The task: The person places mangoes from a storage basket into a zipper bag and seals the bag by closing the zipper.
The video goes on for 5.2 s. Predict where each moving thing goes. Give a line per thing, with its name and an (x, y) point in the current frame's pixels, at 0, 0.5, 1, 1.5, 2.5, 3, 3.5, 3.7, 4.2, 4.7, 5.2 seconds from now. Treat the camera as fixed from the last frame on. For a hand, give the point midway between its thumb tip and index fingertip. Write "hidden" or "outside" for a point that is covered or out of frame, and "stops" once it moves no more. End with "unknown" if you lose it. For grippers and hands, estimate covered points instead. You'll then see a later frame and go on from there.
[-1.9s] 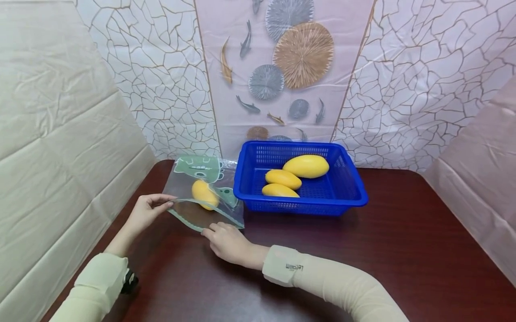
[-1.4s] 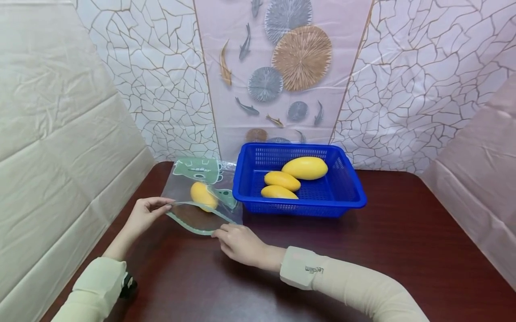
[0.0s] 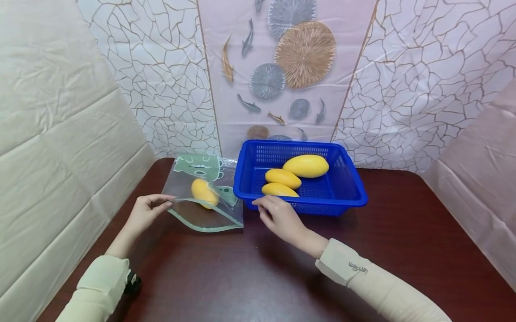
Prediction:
right hand: (261, 205) (274, 190) (283, 185) (286, 185) (284, 187) (284, 188) (285, 188) (282, 188) (281, 187) (279, 184) (282, 182)

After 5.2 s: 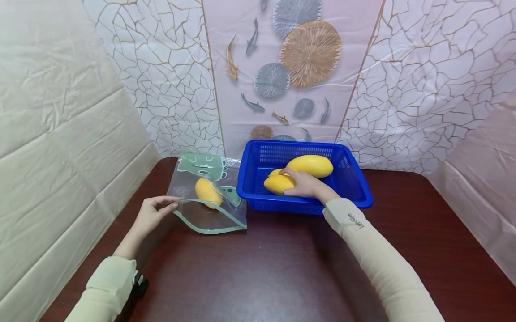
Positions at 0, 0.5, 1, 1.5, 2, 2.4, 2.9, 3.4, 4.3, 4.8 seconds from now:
yellow mango: (281, 184) (281, 181) (279, 180) (277, 178) (273, 177) (266, 181) (256, 187) (244, 197) (225, 221) (225, 225)
right hand: (286, 183) (285, 179) (284, 177) (283, 175) (278, 175) (272, 178) (262, 184) (250, 195) (232, 219) (229, 227)

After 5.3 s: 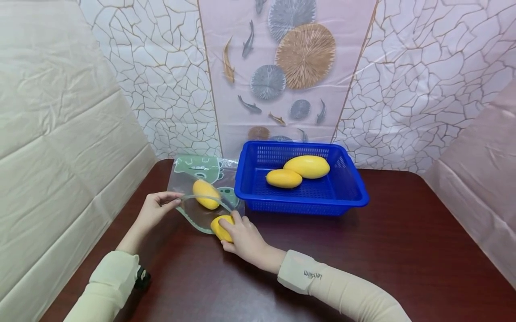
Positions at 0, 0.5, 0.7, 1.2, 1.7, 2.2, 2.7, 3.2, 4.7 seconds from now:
yellow mango: (225, 229) (225, 232) (224, 231) (218, 228) (216, 219) (215, 212) (213, 206) (217, 200) (226, 197)
yellow mango: (206, 195) (206, 195) (206, 195) (206, 195) (206, 193) (204, 192) (201, 188) (199, 185) (198, 184)
right hand: (227, 230) (227, 235) (227, 234) (224, 232) (221, 223) (216, 217) (215, 212) (214, 210) (213, 214)

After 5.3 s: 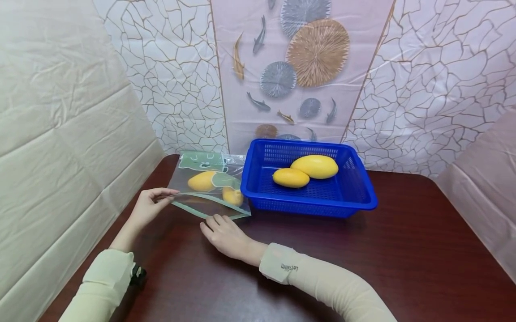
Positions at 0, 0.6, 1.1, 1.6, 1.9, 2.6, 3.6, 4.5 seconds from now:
right hand: (212, 225) (218, 224) (229, 222) (236, 220) (242, 216) (266, 195) (287, 179) (293, 178)

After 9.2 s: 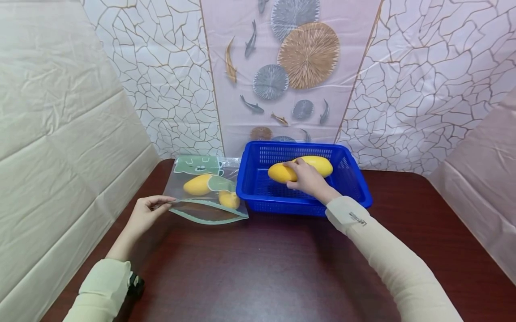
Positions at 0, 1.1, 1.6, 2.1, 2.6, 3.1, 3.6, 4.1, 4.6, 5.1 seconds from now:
yellow mango: (285, 174) (288, 175) (286, 176) (284, 180) (280, 183) (276, 189) (267, 194) (258, 199) (243, 207) (232, 218)
right hand: (288, 173) (294, 175) (292, 176) (290, 180) (287, 183) (284, 189) (275, 194) (266, 199) (251, 208) (240, 218)

